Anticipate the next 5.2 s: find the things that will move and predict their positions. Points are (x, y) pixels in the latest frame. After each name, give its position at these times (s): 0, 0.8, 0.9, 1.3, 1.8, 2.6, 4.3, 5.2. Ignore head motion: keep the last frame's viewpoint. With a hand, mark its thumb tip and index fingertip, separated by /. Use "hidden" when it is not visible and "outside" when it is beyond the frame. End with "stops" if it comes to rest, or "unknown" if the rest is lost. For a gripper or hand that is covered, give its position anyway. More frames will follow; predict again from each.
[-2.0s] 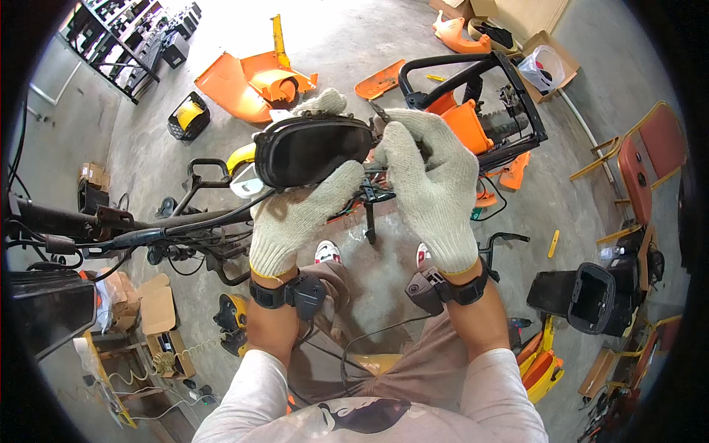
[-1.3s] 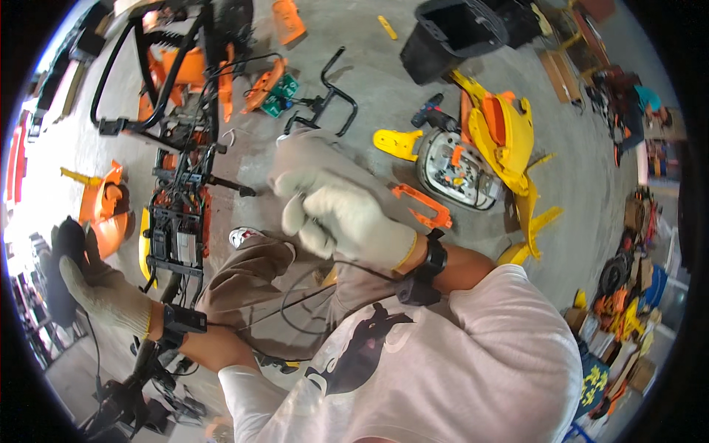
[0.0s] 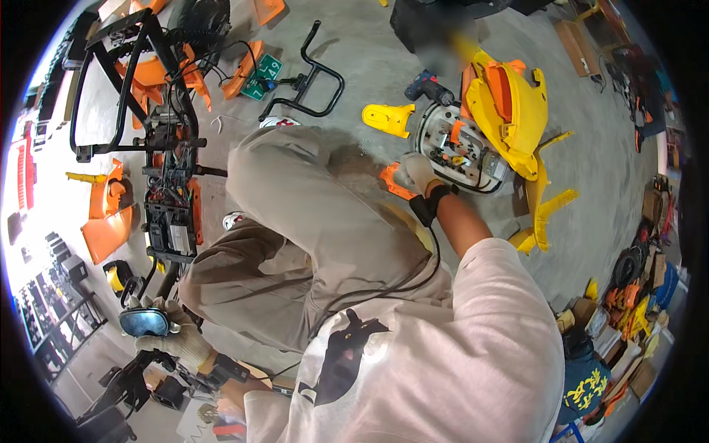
black oval instrument display panel: (145, 322) (134, 306) (134, 305) (128, 301) (103, 303) (57, 272) (78, 263) (84, 260)
left hand: (140, 347)/(136, 301) (120, 322)/(129, 295) (120, 316)/(130, 286) (114, 330)/(122, 290) (102, 328)/(91, 289) (57, 278)/(46, 262) (86, 265)/(76, 258) (93, 261)/(81, 259)
right hand: (404, 159)/(401, 164) (399, 129)/(403, 133) (407, 125)/(411, 128) (404, 117)/(413, 117) (346, 57)/(346, 63) (62, 210)/(57, 202) (60, 222)/(63, 215) (64, 224)/(56, 212)

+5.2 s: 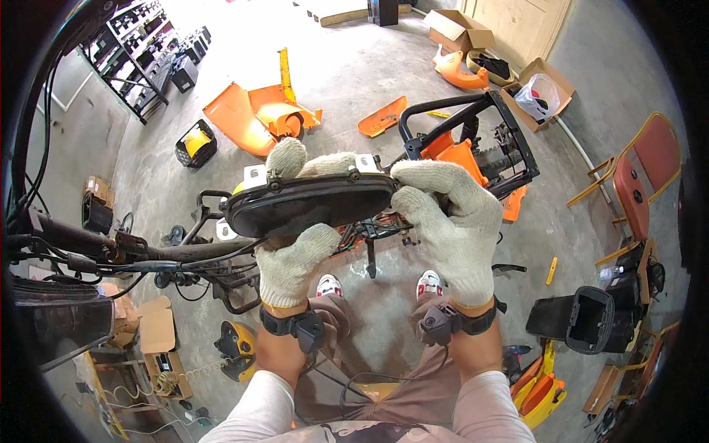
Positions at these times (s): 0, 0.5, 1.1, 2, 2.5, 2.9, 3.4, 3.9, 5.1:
black oval instrument display panel: (310, 205) (310, 214) (313, 189) (304, 168) (301, 175) (303, 176) (304, 192) (308, 203) (311, 215)
metal screwdriver bit: hidden hidden hidden (421, 161) (391, 165) (385, 165) (384, 167) (390, 179) (399, 191)
left hand: (334, 239)/(297, 186) (331, 242)/(297, 202) (331, 209)/(306, 160) (326, 189)/(298, 151) (340, 211)/(318, 169) (338, 211)/(328, 189) (341, 247)/(319, 193) (338, 227)/(323, 195) (349, 231)/(306, 169)
right hand: (393, 196)/(401, 171) (396, 196)/(396, 176) (398, 182)/(399, 165) (431, 167)/(437, 143) (404, 185)/(414, 156) (398, 187)/(408, 159) (400, 191)/(409, 168) (389, 199)/(397, 176) (387, 185)/(391, 182)

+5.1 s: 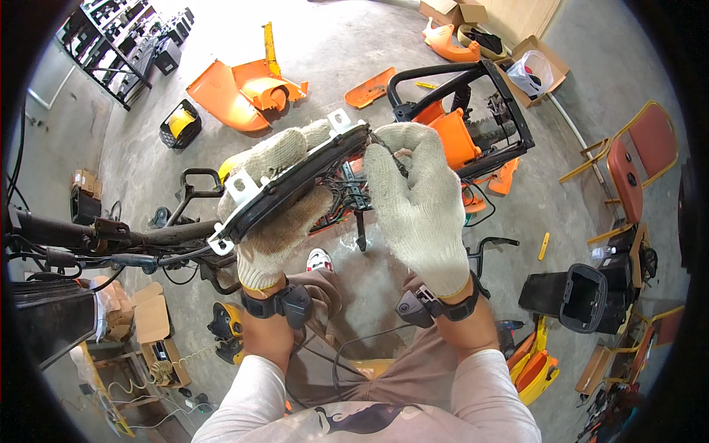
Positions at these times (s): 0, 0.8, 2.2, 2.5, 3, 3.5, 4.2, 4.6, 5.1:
black oval instrument display panel: (294, 184) (302, 190) (309, 189) (312, 188) (314, 183) (313, 186) (315, 184) (297, 137) (290, 128)
metal screwdriver bit: (389, 155) (378, 140) (403, 153) hidden hidden hidden hidden (410, 119) (402, 121)
left hand: (336, 200)/(287, 135) (320, 190)/(312, 150) (343, 204)/(325, 152) (338, 191)/(322, 146) (342, 188)/(332, 152) (332, 187)/(320, 153) (341, 183)/(331, 146) (328, 166)/(309, 140) (326, 167)/(313, 149)
right hand: (375, 149)/(379, 146) (384, 148)/(388, 142) (385, 148)/(389, 138) (388, 147)/(391, 136) (395, 142)/(397, 135) (395, 139)/(389, 142) (390, 140)/(386, 143) (419, 132)/(412, 121) (406, 138)/(402, 107)

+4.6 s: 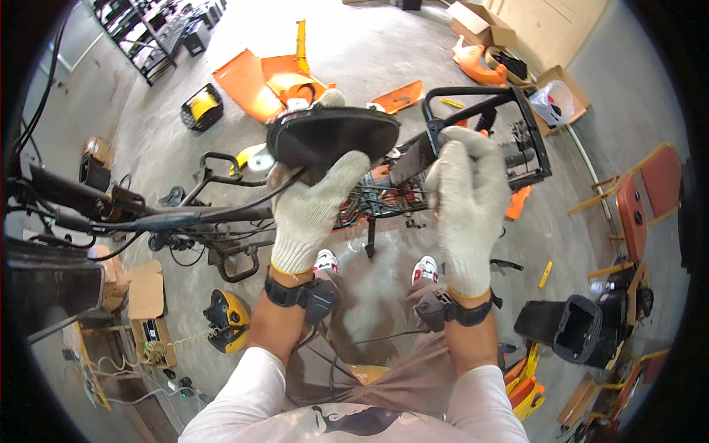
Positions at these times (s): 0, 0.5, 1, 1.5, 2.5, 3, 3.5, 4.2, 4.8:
black oval instrument display panel: (332, 136) (328, 126) (340, 135) (329, 137) (317, 157) (250, 214) (264, 249) (268, 271) (272, 290)
metal screwdriver bit: (445, 134) (437, 135) (428, 140) (425, 140) hidden hidden hidden hidden hidden
left hand: (359, 169)/(343, 141) (359, 169)/(347, 150) (346, 211)/(353, 174) (348, 192)/(337, 164) (312, 150)/(329, 131) (248, 209)/(256, 192) (264, 243)/(277, 221) (249, 268)/(287, 243) (265, 294)/(277, 258)
right hand: (452, 147)/(446, 136) (439, 151)/(438, 122) (433, 155)/(431, 127) (426, 155)/(428, 128) (549, 404)/(552, 391) (451, 407)/(445, 410) (430, 393)/(426, 397) (419, 384)/(416, 386) (456, 339)/(455, 343)

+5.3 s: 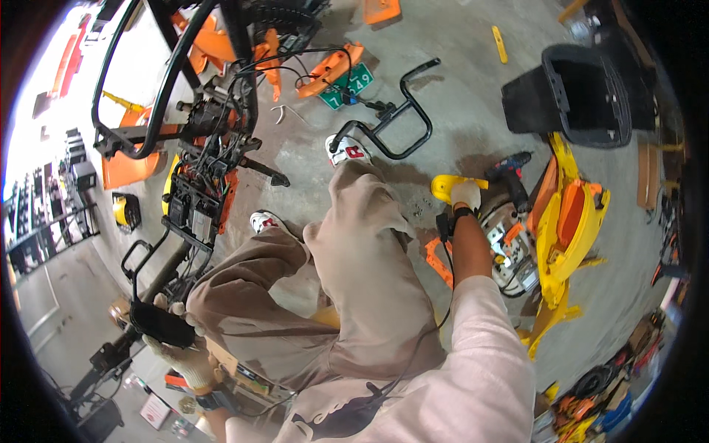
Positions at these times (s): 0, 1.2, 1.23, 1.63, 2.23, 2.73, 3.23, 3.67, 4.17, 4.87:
black oval instrument display panel: (162, 323) (118, 332) (116, 337) (76, 323) (53, 297) (56, 286) (59, 282) (58, 282) (64, 286) (97, 242)
left hand: (146, 335)/(157, 298) (111, 354)/(105, 296) (107, 352)/(103, 290) (73, 341)/(60, 283) (52, 317)/(39, 265) (51, 297)/(46, 258) (57, 293)/(53, 256) (57, 300)/(52, 251) (69, 312)/(59, 260) (112, 249)/(91, 224)
right hand: (460, 183)/(461, 186) (368, 233)/(359, 207) (317, 253)/(303, 229) (93, 315)/(84, 299) (76, 276)/(64, 263) (73, 256)/(62, 251) (71, 259)/(59, 252) (80, 255)/(64, 244) (84, 277)/(65, 274) (94, 313)/(75, 304)

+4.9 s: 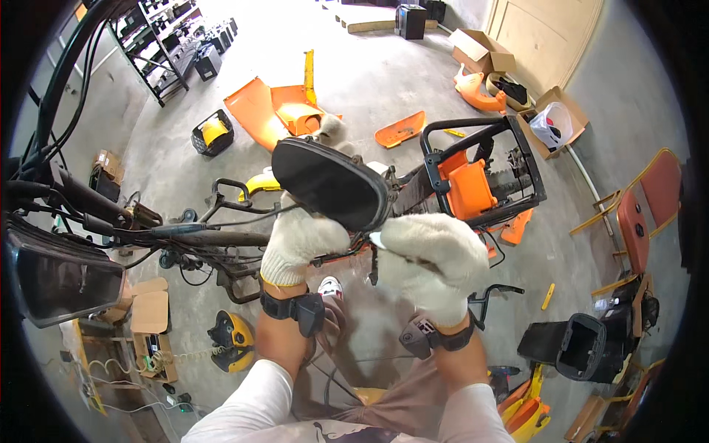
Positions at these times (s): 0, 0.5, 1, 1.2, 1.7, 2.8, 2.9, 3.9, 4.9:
black oval instrument display panel: (330, 184) (310, 206) (304, 226) (305, 226) (316, 212) (318, 183) (316, 185) (342, 257) (345, 257)
left hand: (351, 215)/(337, 166) (319, 182)/(342, 153) (247, 171)/(286, 159) (226, 197)/(285, 155) (271, 235)/(280, 145) (272, 197)/(276, 133) (272, 201)/(278, 135) (252, 220)/(299, 204) (248, 197)/(262, 158)
right hand: (379, 260)/(387, 231) (353, 308)/(353, 279) (362, 301)/(364, 284) (372, 280)/(377, 259) (419, 203)/(407, 188) (387, 203)/(370, 200) (372, 218)/(363, 219) (364, 270)/(353, 221) (351, 260)/(343, 240)

